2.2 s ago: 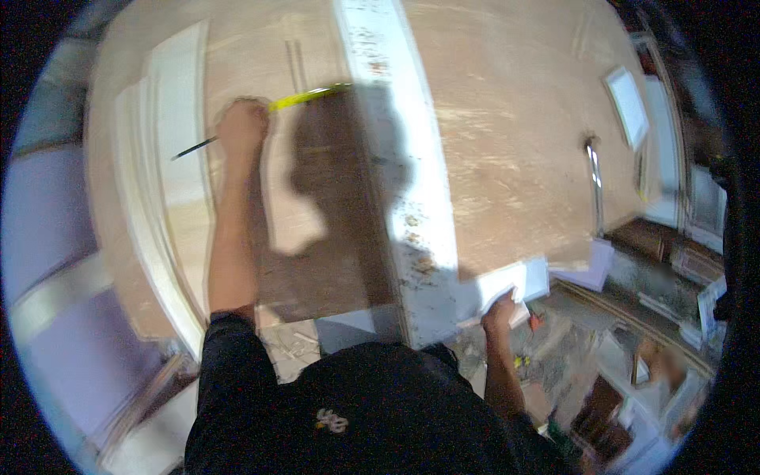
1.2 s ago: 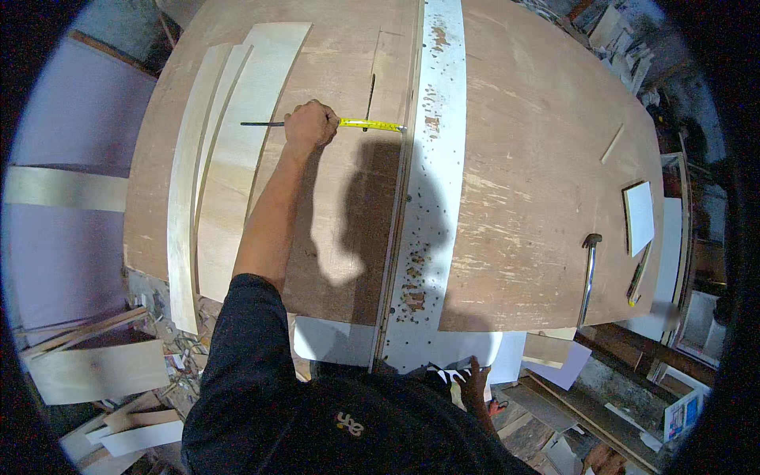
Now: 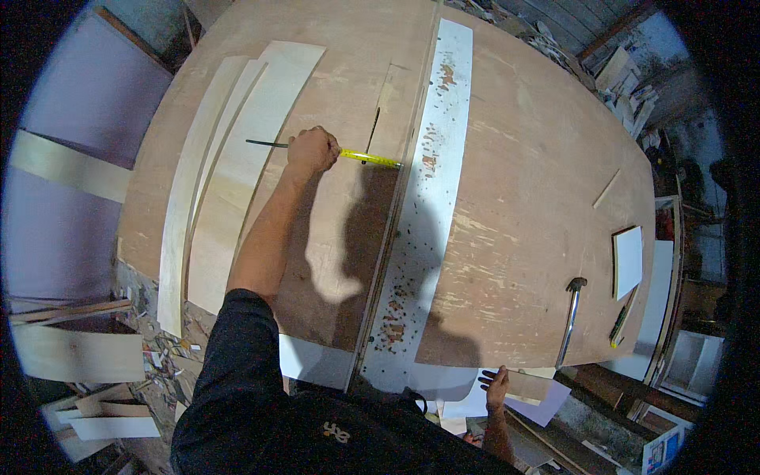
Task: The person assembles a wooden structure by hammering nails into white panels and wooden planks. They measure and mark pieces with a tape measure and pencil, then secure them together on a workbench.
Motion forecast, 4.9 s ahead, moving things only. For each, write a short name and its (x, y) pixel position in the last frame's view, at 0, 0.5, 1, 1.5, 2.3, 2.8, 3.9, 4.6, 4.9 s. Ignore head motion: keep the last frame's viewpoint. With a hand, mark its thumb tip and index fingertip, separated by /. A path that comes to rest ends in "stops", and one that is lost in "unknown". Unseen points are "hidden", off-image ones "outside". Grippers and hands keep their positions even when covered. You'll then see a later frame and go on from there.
pink and teal tape measure: (325, 148) (326, 150) (326, 150) (326, 151) (324, 150) (324, 150) (325, 150) (298, 205) (282, 199)
claw hammer: (571, 318) (571, 318) (571, 318) (571, 312) (490, 287) (462, 281) (462, 275) (487, 281) (490, 216)
left hand: (335, 149)/(331, 151) (337, 153)/(332, 152) (336, 149)/(331, 150) (336, 152)/(332, 153) (334, 151)/(330, 152) (335, 153)/(331, 153) (335, 152)/(332, 152) (311, 208)/(310, 186) (402, 239)/(391, 194)
right hand: (503, 366)/(498, 366) (502, 365)/(494, 368) (543, 337)/(562, 334) (559, 333)/(566, 333) (475, 319)/(466, 316) (450, 312)/(440, 311) (454, 305)/(448, 307) (476, 303)/(467, 301) (480, 245)/(481, 237)

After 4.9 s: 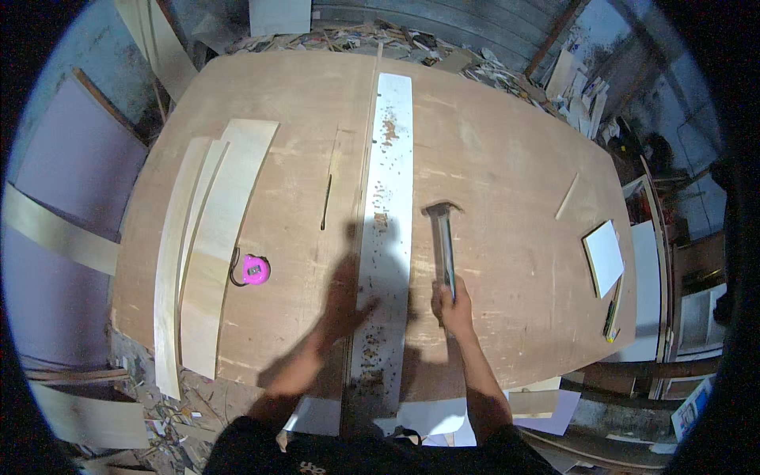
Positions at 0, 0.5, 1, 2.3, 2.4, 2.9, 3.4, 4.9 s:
claw hammer: (446, 255) (402, 172) (436, 141) (431, 344) (429, 328) (425, 351) (420, 348) (508, 350)
white T-shaped guide board: (385, 249) (385, 240) (386, 244) (382, 268) (381, 268) (382, 282) (382, 287) (382, 295)
left hand: (367, 292)/(350, 253) (384, 300)/(362, 268) (384, 297)/(364, 266) (354, 377)/(339, 350) (354, 376)/(340, 347) (352, 378)/(341, 349) (345, 388)/(338, 360) (303, 343)/(274, 308)
right hand: (442, 284)/(444, 277) (414, 194)/(421, 195) (430, 180)/(438, 181) (432, 378)/(435, 369) (425, 365)/(431, 352) (427, 380)/(432, 367) (420, 381)/(425, 369) (485, 392)/(504, 388)

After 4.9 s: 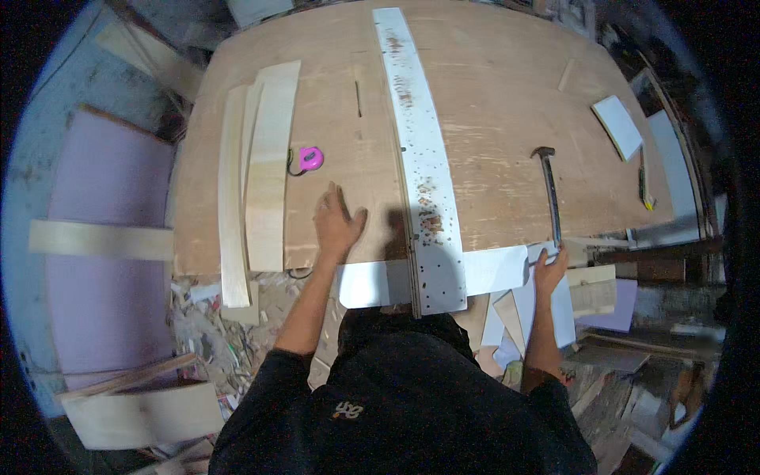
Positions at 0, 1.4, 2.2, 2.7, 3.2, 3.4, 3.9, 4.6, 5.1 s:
long pale plywood strip: (247, 160) (247, 160) (247, 160) (254, 246) (348, 253) (379, 240) (394, 285) (394, 257) (395, 245)
narrow plywood strip: (230, 192) (230, 181) (190, 208) (248, 194) (221, 176) stops
left hand: (362, 213)/(330, 186) (259, 265)/(218, 251) (221, 290)/(210, 275) (248, 282)/(226, 262) (241, 235)/(222, 218) (292, 282)/(289, 265) (337, 258)/(342, 255) (388, 241)/(379, 220) (384, 235)/(378, 216)
right hand: (542, 252)/(559, 246) (442, 216)/(448, 198) (233, 215)/(242, 193) (311, 290)/(314, 284) (396, 357)/(399, 368) (406, 372)/(405, 382) (418, 392)/(421, 397) (406, 368)/(422, 357) (391, 360)/(415, 336)

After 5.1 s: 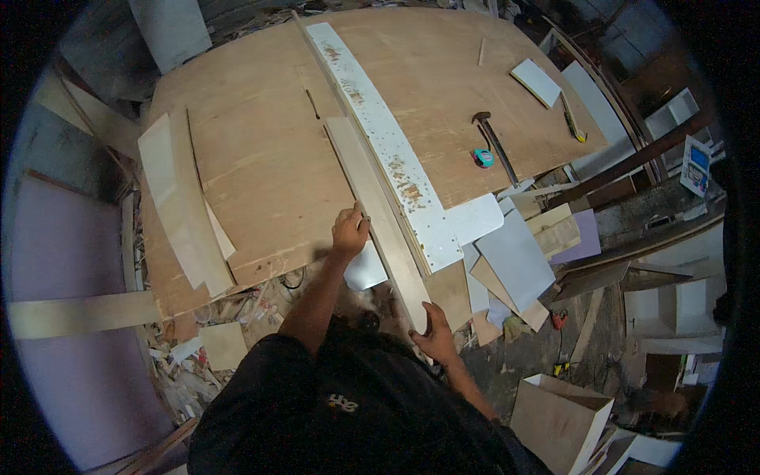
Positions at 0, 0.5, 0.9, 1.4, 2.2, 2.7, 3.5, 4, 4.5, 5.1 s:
long pale plywood strip: (382, 223) (386, 243) (382, 226) (373, 211) (369, 193) (367, 189) (367, 190) (360, 176) (360, 190) (362, 219)
left hand: (366, 220)/(355, 206) (384, 250)/(362, 225) (381, 235)/(359, 210) (377, 224)/(357, 200) (368, 211)/(356, 195) (365, 204)/(353, 189) (364, 199)/(352, 184) (354, 196)/(346, 182) (347, 203)/(342, 196) (331, 208)/(327, 200)
right hand: (412, 334)/(425, 304) (434, 334)/(441, 320) (406, 331)/(415, 304) (378, 268)/(386, 240) (374, 240)/(379, 220) (371, 234)/(374, 213) (369, 230)/(373, 209) (364, 220)/(369, 198) (354, 223)/(355, 204) (374, 284)/(381, 263)

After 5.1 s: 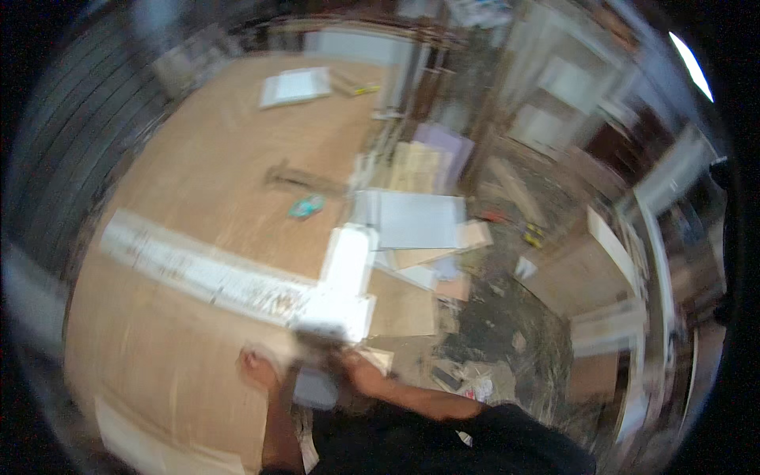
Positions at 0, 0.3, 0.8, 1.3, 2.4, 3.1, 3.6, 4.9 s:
pink and teal tape measure: (305, 208) (305, 208) (305, 208) (305, 208) (305, 208) (313, 198) (295, 282) (318, 414)
long pale plywood strip: (279, 342) (285, 320) (356, 333) (373, 352) (294, 415) (224, 402) (216, 399) (251, 423)
left hand: (254, 350)/(246, 346) (274, 331)/(258, 321) (290, 440)/(287, 437) (286, 431)/(284, 419) (320, 419)/(327, 406) (299, 430)/(276, 444) (269, 429)/(245, 437) (291, 457)/(275, 455)
right hand: (338, 371)/(326, 352) (371, 367)/(362, 348) (472, 383)/(467, 351) (473, 417)/(477, 384) (395, 442)/(391, 414) (325, 210)/(314, 187) (305, 278)/(297, 271) (326, 407)/(323, 403)

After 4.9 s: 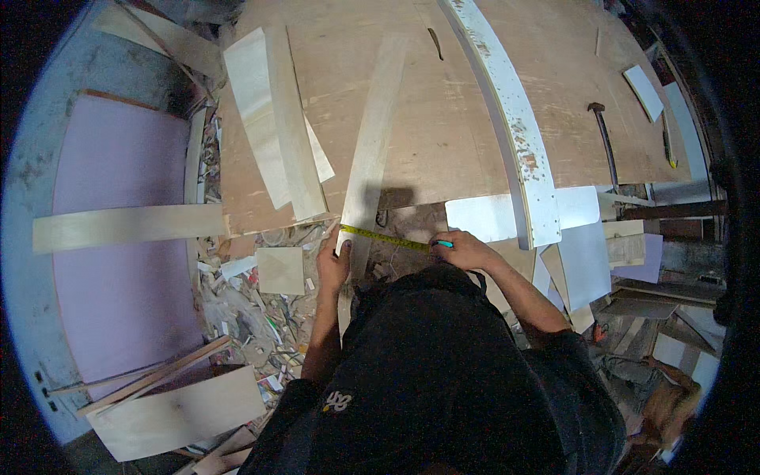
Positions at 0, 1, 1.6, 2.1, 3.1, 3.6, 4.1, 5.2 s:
pink and teal tape measure: (442, 245) (447, 237) (448, 238) (456, 237) (437, 257) (444, 338) (498, 368) (521, 373)
long pale plywood strip: (363, 184) (367, 178) (368, 178) (373, 176) (323, 48) (465, 61) (584, 231) (594, 301)
left hand: (348, 241)/(337, 224) (350, 245)/(340, 227) (351, 247)/(342, 228) (359, 249)/(349, 232) (357, 210)/(342, 195) (372, 191)/(365, 168) (485, 275)/(487, 253) (532, 309)/(527, 304)
right hand: (436, 248)/(433, 244) (440, 244)/(437, 237) (441, 245)/(438, 237) (449, 243)/(446, 236) (421, 256)/(412, 248) (450, 321)/(449, 304) (500, 353)/(505, 335) (519, 365)/(524, 352)

